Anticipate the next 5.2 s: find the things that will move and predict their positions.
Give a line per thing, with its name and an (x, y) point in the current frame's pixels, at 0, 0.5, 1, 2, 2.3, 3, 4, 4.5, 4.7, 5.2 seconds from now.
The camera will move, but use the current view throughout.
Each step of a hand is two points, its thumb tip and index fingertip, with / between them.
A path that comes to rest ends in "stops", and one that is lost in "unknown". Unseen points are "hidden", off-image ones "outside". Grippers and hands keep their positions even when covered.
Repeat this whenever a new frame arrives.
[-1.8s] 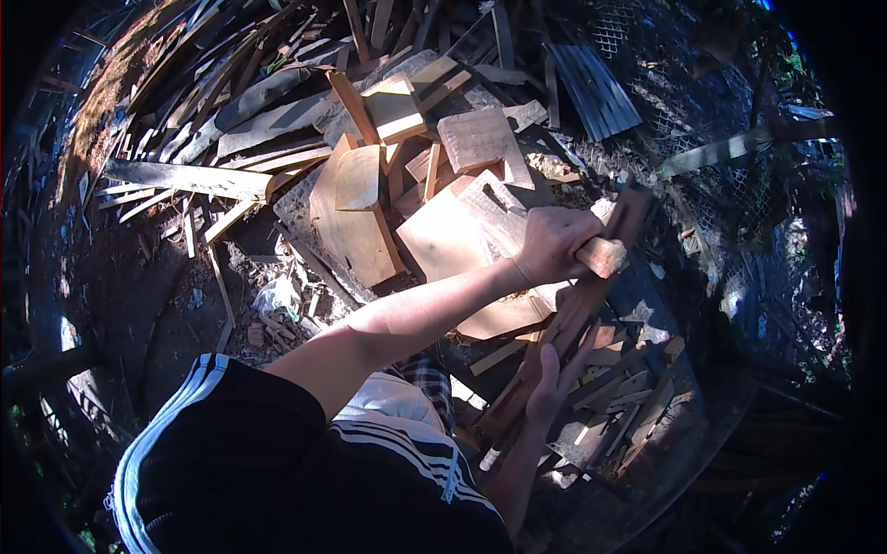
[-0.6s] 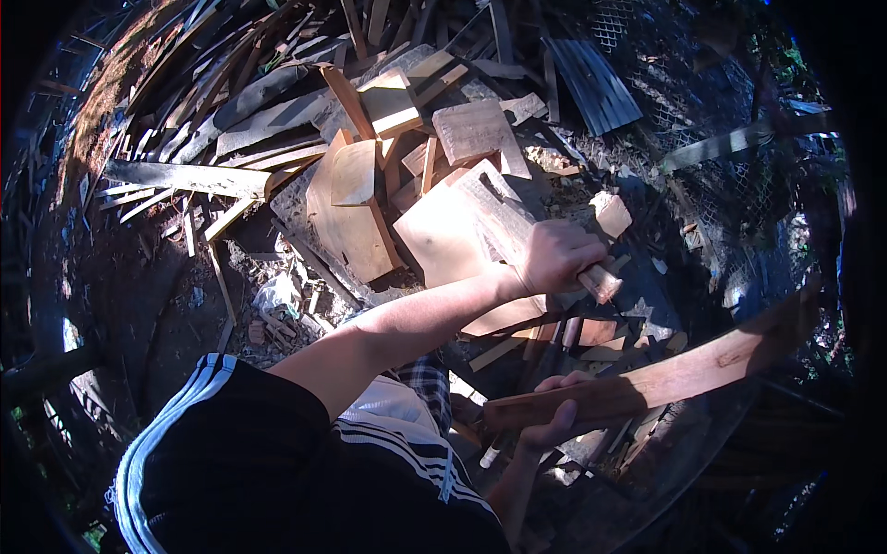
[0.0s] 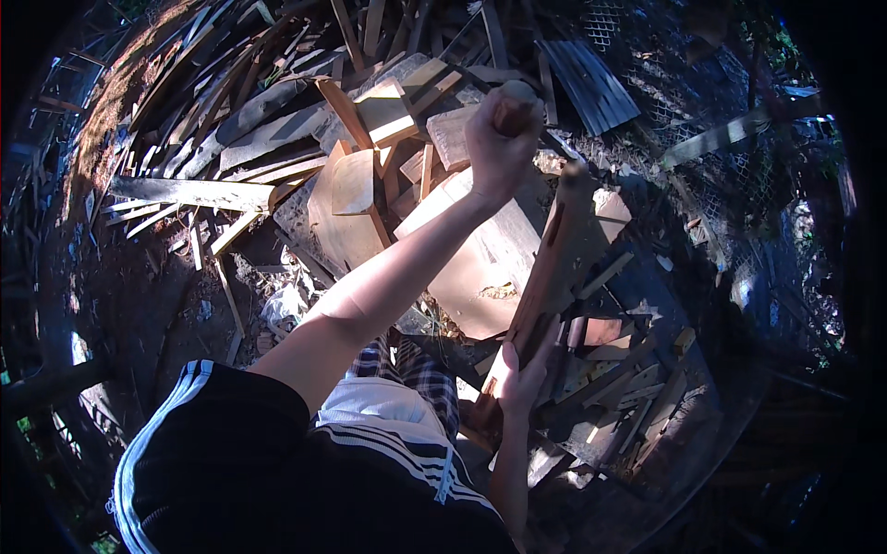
wooden-handled chisel: (513, 116) (491, 102) (566, 153) (588, 197) (600, 194) (599, 183) (433, 81) (468, 183) (476, 131) (552, 84)
long slotted wooden beam: (538, 298) (524, 295) (526, 301) (521, 306) (591, 311) (625, 269) (554, 310) (571, 292) (571, 294) (540, 276)
pale plank with mortise holes: (510, 238) (510, 238) (510, 238) (510, 238) (510, 238) (510, 238) (510, 238) (532, 232) (521, 228) (521, 228)
left hand: (542, 117)/(525, 118) (516, 104)/(500, 93) (587, 178)/(565, 136) (605, 213)/(605, 179) (615, 211)/(612, 180) (605, 198)/(603, 169) (452, 102)/(436, 90) (482, 203)/(475, 168) (501, 150)/(487, 119) (587, 98)/(561, 90)
right hand: (510, 342)/(558, 318) (501, 337)/(549, 310) (502, 337)/(547, 310) (499, 335)/(547, 308) (555, 347)/(610, 326) (608, 321)/(661, 289) (523, 343)/(560, 332) (554, 322)/(581, 308) (547, 325)/(578, 311) (517, 310)/(556, 292)

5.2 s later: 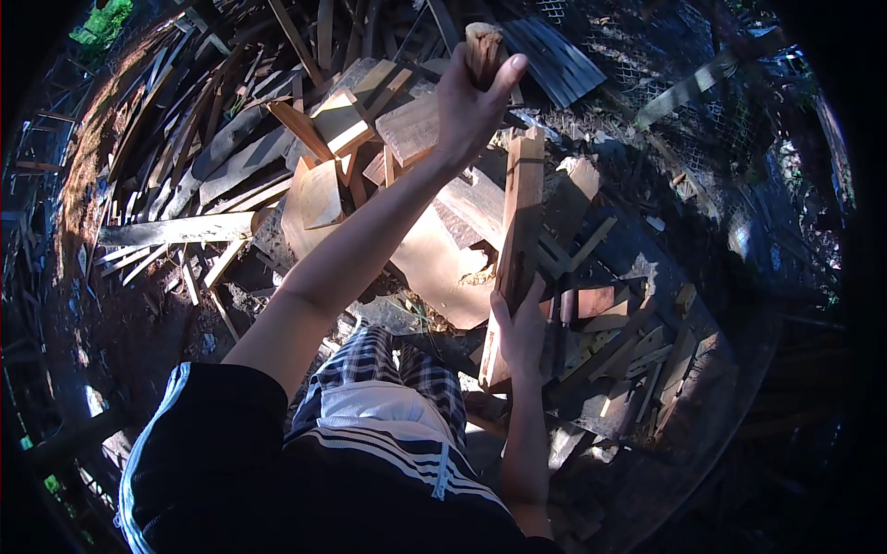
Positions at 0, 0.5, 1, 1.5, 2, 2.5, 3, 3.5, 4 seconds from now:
wooden-handled chisel: (484, 61) (486, 77) (502, 83) (495, 78) (519, 78) (526, 74) (477, 65) (450, 58) (487, 81)
long slotted wooden beam: (516, 256) (514, 255) (517, 259) (592, 177) (577, 201) (512, 248) (511, 249) stops
left hand: (521, 66)/(496, 65) (522, 83)/(489, 69) (532, 91)/(502, 77) (529, 93)/(505, 83) (536, 92)/(518, 78) (539, 86)/(530, 74) (491, 63)/(481, 54) (479, 59)/(463, 56) (513, 86)/(500, 80)
right hand: (497, 294)/(537, 270) (494, 298)/(535, 274) (501, 296)/(539, 269) (587, 189)/(624, 142) (576, 215)/(595, 173) (488, 292)/(540, 262) stops

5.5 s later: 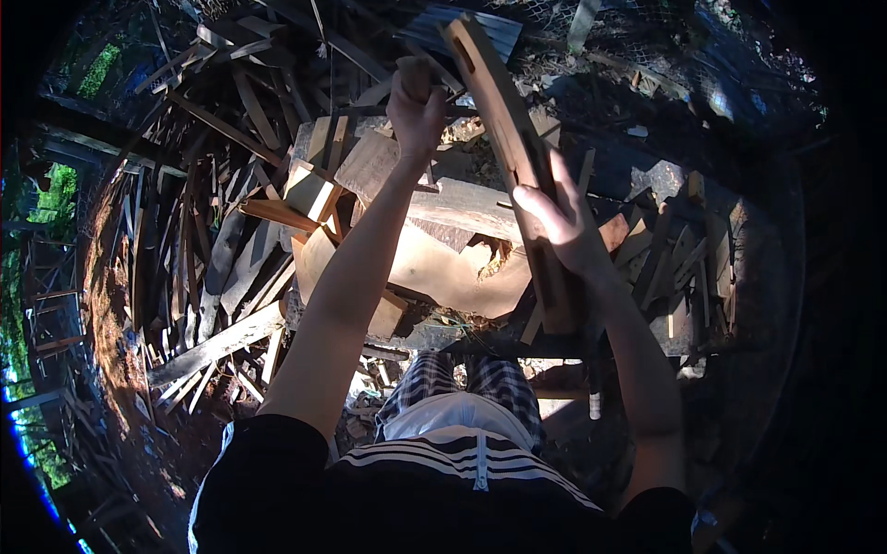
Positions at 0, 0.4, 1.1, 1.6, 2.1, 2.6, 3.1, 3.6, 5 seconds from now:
wooden-handled chisel: (414, 82) (353, 118) (396, 92) (420, 94) (441, 97) (427, 85) (427, 88) (364, 93) (402, 102)
long slotted wooden beam: (527, 169) (490, 227) (493, 232) (525, 197) (559, 126) (498, 239) (497, 237) (494, 234) (495, 103)
left hand: (430, 86)/(416, 76) (368, 94)/(375, 103) (424, 92)/(416, 102) (442, 91)/(425, 99) (459, 100)/(436, 106) (451, 94)/(441, 89) (454, 89)/(441, 92) (396, 77)/(385, 81) (437, 96)/(413, 88)
right hand: (516, 191)/(534, 142) (491, 272)/(522, 223) (486, 273)/(520, 227) (522, 219)/(547, 173) (533, 160)/(556, 72) (499, 278)/(527, 226) (496, 284)/(523, 229) (492, 282)/(524, 230) (477, 148)/(486, 47)

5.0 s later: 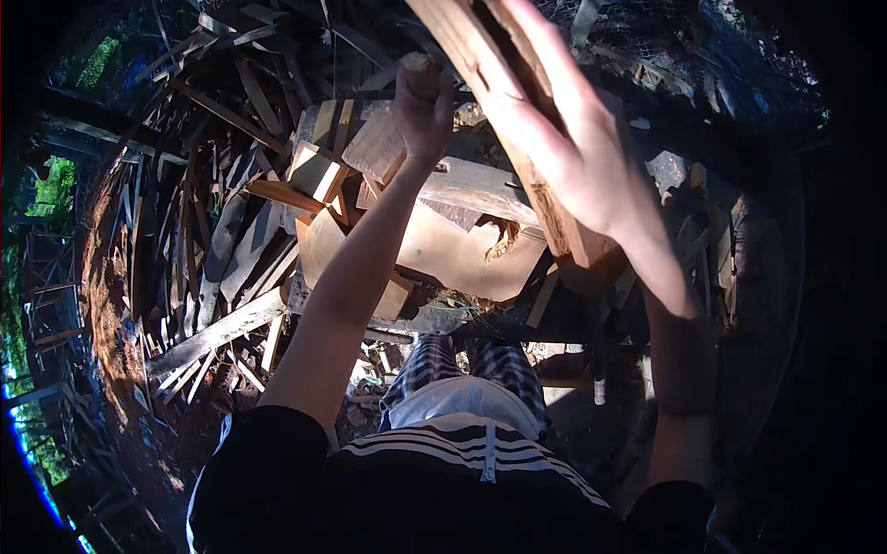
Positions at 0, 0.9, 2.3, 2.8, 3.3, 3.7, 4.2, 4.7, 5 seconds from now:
wooden-handled chisel: (420, 80) (403, 75) (424, 81) (427, 95) (434, 68) (408, 57) (392, 79) (417, 84) (416, 101)
long slotted wooden beam: (520, 76) (510, 211) (551, 95) (510, 117) (501, 215) (500, 219) (501, 216) (526, 174) (498, 131)
left hand: (455, 76)/(431, 68) (437, 71)/(425, 79) (458, 79)/(436, 75) (461, 88)/(438, 64) (461, 72)/(447, 74) (445, 66)/(432, 66) (421, 69)/(405, 67) (447, 77)/(425, 72) (458, 91)/(428, 75)
right hand: (502, 115)/(511, 26) (513, 265)/(539, 211) (535, 153)/(574, 52) (503, 144)/(511, 70) (503, 264)/(521, 210) (498, 263)/(520, 210) (497, 261)/(519, 209) (521, 222)/(558, 154) (517, 175)/(525, 88)

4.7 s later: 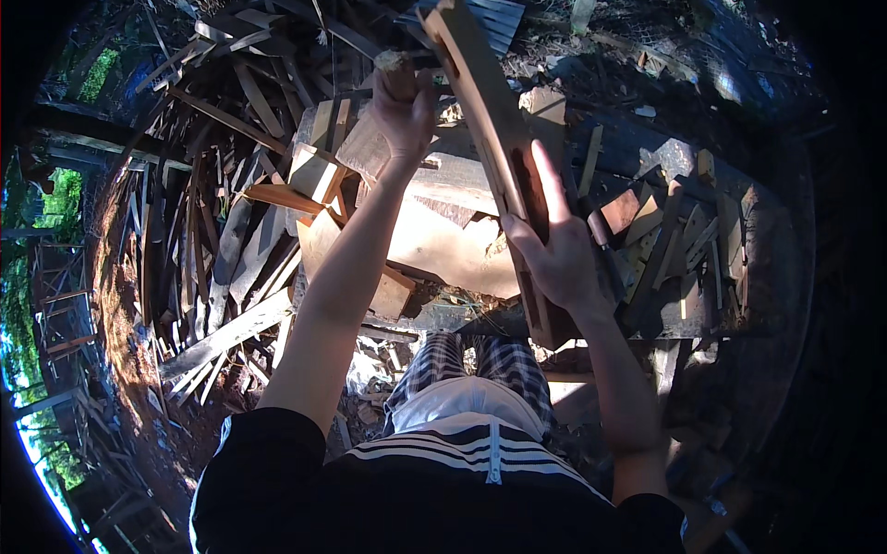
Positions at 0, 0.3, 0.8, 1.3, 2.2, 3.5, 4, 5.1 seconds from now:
wooden-handled chisel: (398, 80) (398, 98) (340, 107) (340, 104) (384, 100) (389, 70) (381, 72) (388, 80)
long slotted wooden beam: (513, 166) (475, 123) (495, 214) (489, 213) (533, 85) (498, 214) (498, 213) (507, 179)
left hand: (428, 71)/(405, 68) (440, 85)/(409, 70) (361, 87)/(350, 94) (365, 82)/(357, 96) (412, 83)/(393, 94) (425, 65)/(410, 77) (418, 60)/(408, 73) (425, 71)/(407, 78)
right hand: (511, 217)/(546, 143) (498, 169)/(501, 75) (498, 258)/(518, 200) (493, 263)/(511, 203) (517, 165)/(561, 35) (504, 260)/(521, 202) (501, 262)/(523, 204) (510, 223)/(541, 155)

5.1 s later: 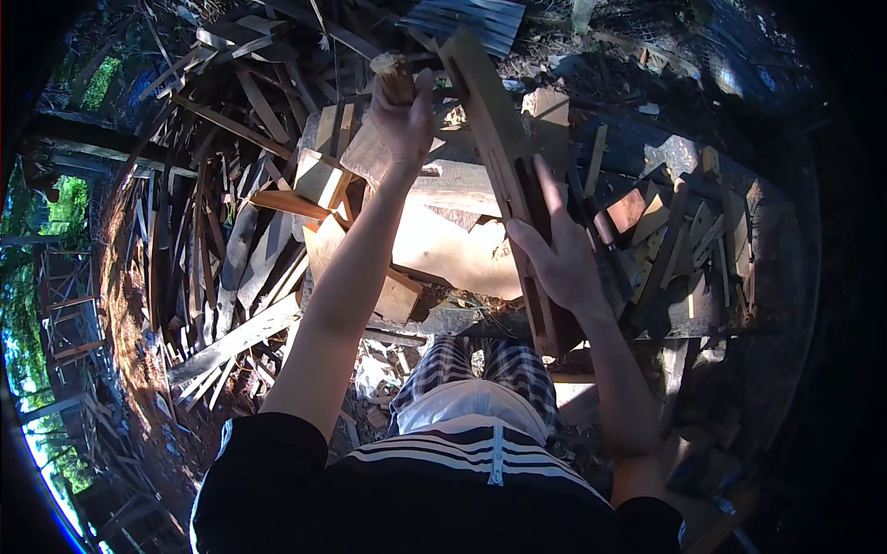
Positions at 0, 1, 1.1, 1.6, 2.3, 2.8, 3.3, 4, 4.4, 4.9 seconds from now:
wooden-handled chisel: (396, 83) (344, 98) (355, 95) (362, 84) (390, 111) (388, 113) (409, 87) (345, 98) (360, 83) (426, 90)
long slotted wooden beam: (517, 183) (489, 180) (502, 213) (490, 212) (489, 212) (456, 117) (503, 141) (509, 217) stops
left hand: (433, 74)/(415, 80) (390, 81)/(381, 89) (387, 79)/(381, 91) (400, 69)/(393, 81) (419, 91)/(407, 110) (426, 93)/(409, 89) (441, 85)/(425, 73) (376, 85)/(370, 98) (394, 62)/(387, 83) (458, 88)/(442, 99)
right hand: (520, 227)/(551, 158) (503, 220)/(524, 149) (501, 242)/(520, 185) (495, 258)/(507, 202) (494, 255)/(510, 201) (497, 185)/(496, 65) (511, 188)/(530, 105) (512, 266)/(535, 206) stops

